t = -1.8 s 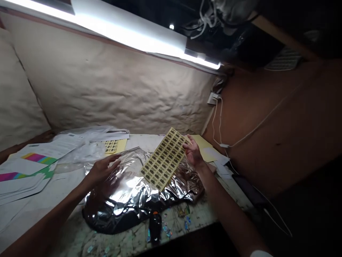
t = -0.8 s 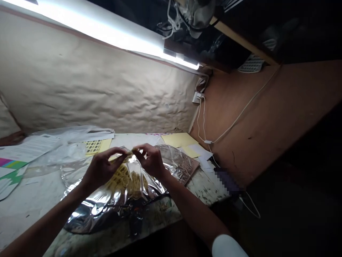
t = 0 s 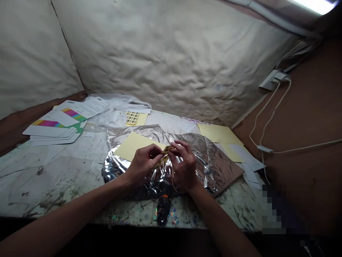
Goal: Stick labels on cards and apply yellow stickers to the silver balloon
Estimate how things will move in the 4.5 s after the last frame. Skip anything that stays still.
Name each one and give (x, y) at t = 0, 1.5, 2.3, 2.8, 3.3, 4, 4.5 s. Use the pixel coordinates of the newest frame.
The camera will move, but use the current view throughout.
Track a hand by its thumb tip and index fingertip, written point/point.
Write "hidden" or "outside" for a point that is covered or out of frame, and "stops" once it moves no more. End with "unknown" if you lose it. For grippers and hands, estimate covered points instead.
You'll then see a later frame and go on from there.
left hand: (164, 156)/(164, 156) (161, 158)/(164, 156) (160, 159)/(161, 155) (157, 157)/(165, 154) (160, 158)/(166, 155) (160, 162)/(164, 162) (163, 167)/(165, 160)
right hand: (172, 154)/(169, 145) (168, 157)/(163, 155) (167, 159)/(163, 157) (178, 150)/(176, 151) (167, 161)/(165, 158) (173, 178)/(174, 181) (171, 183)/(172, 187)

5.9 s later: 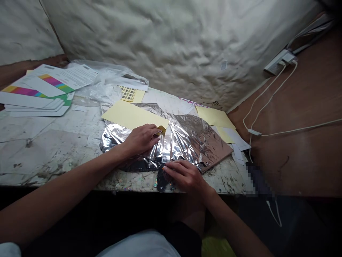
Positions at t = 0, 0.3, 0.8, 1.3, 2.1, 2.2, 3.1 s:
yellow sticker sheet: (134, 116) (133, 116) (136, 117) (141, 119) (147, 123) (142, 126) (147, 124)
left hand: (159, 138)/(161, 133) (158, 135)/(160, 129) (161, 140)/(165, 131) (160, 144)/(169, 134) (162, 146)/(169, 145) (163, 146)/(167, 147) (168, 145)/(163, 147)
right hand: (174, 175)/(163, 172) (171, 172)/(166, 172) (171, 159)/(169, 161) (170, 153)/(169, 154) (170, 149)/(173, 151) (171, 149)/(173, 149) (174, 152)/(171, 152)

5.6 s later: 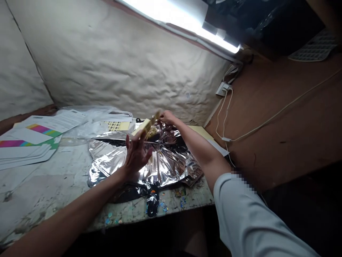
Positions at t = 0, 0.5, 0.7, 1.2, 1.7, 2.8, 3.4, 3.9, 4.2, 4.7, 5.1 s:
yellow sticker sheet: (143, 129) (136, 127) (135, 129) (150, 138) (152, 143) (143, 143) stops
silver foil balloon: (147, 136) (154, 137) (159, 135) (156, 136) stops
left hand: (151, 148)/(144, 132) (129, 130)/(122, 119) (128, 129)/(119, 116) (144, 137)/(142, 128) (151, 148)/(153, 148) (154, 153)/(157, 152) (153, 153)/(156, 152) (149, 150)/(154, 148) (149, 153)/(155, 149) (151, 155)/(157, 152) (154, 162)/(158, 159)
right hand: (159, 121)/(159, 122) (154, 127)/(156, 122) (152, 143)/(152, 137) (157, 134)/(154, 132) (154, 147)/(151, 146) (158, 153)/(154, 151) (158, 152)/(154, 151) (163, 145)/(162, 147) (158, 152)/(156, 153) (161, 153)/(160, 153) (160, 176)/(161, 179)

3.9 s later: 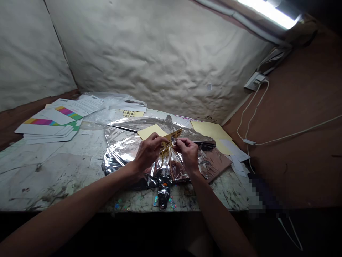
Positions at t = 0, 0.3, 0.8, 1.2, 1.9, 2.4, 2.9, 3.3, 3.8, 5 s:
yellow sticker sheet: (157, 134) (157, 134) (157, 134) (154, 135) (157, 135) (154, 134) (154, 133) (153, 127) (154, 118) (128, 98)
silver foil balloon: (163, 161) (163, 161) (163, 161) (163, 161) (163, 161) (163, 161) (161, 161) (164, 156) (166, 142) (161, 120)
left hand: (162, 143)/(168, 142) (162, 146)/(168, 143) (164, 148)/(170, 146) (166, 155)/(171, 153) (166, 161)/(168, 158) (163, 159)/(169, 155) (163, 155)/(166, 152) (163, 149)/(166, 144) (157, 129)/(160, 123) (151, 126)/(145, 108)
right hand: (177, 140)/(176, 142) (171, 147)/(169, 146) (175, 148)/(174, 148) (171, 172)/(172, 175) (169, 173)/(168, 175) (173, 188)/(165, 185) (170, 185)/(165, 185) (168, 176)/(168, 177) (167, 158)/(166, 159) (168, 106)/(167, 107)

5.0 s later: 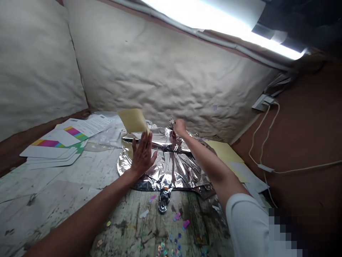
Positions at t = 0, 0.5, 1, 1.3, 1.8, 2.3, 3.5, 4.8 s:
yellow sticker sheet: (135, 121) (138, 120) (165, 153) (163, 158) (163, 157) (163, 158) (165, 158) hidden
silver foil balloon: (167, 141) (168, 142) (176, 150) stops
left hand: (156, 149)/(151, 132) (154, 143)/(150, 130) (161, 151)/(158, 139) (162, 151)/(161, 150) (164, 152)/(165, 151) (165, 154)/(166, 152) (161, 155)/(169, 151) unknown
right hand: (173, 125)/(173, 126) (171, 140)/(170, 136) (177, 149)/(176, 136) (172, 149)/(174, 139) (167, 152)/(163, 150) (169, 152)/(165, 150) (172, 152)/(169, 150) (171, 179)/(169, 167)

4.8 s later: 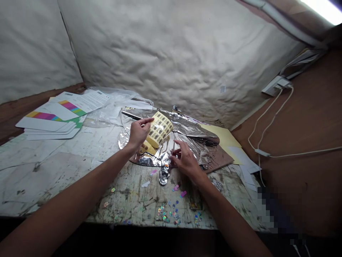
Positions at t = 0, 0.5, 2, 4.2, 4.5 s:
yellow sticker sheet: hidden (151, 121) (160, 121) (146, 106) (164, 119)
silver foil balloon: (167, 150) (167, 150) (166, 148) (173, 119) (174, 120)
right hand: (172, 157)/(170, 146) (171, 165)/(166, 165) (175, 155)/(174, 154) (174, 111)/(175, 110) (178, 105)/(177, 104)

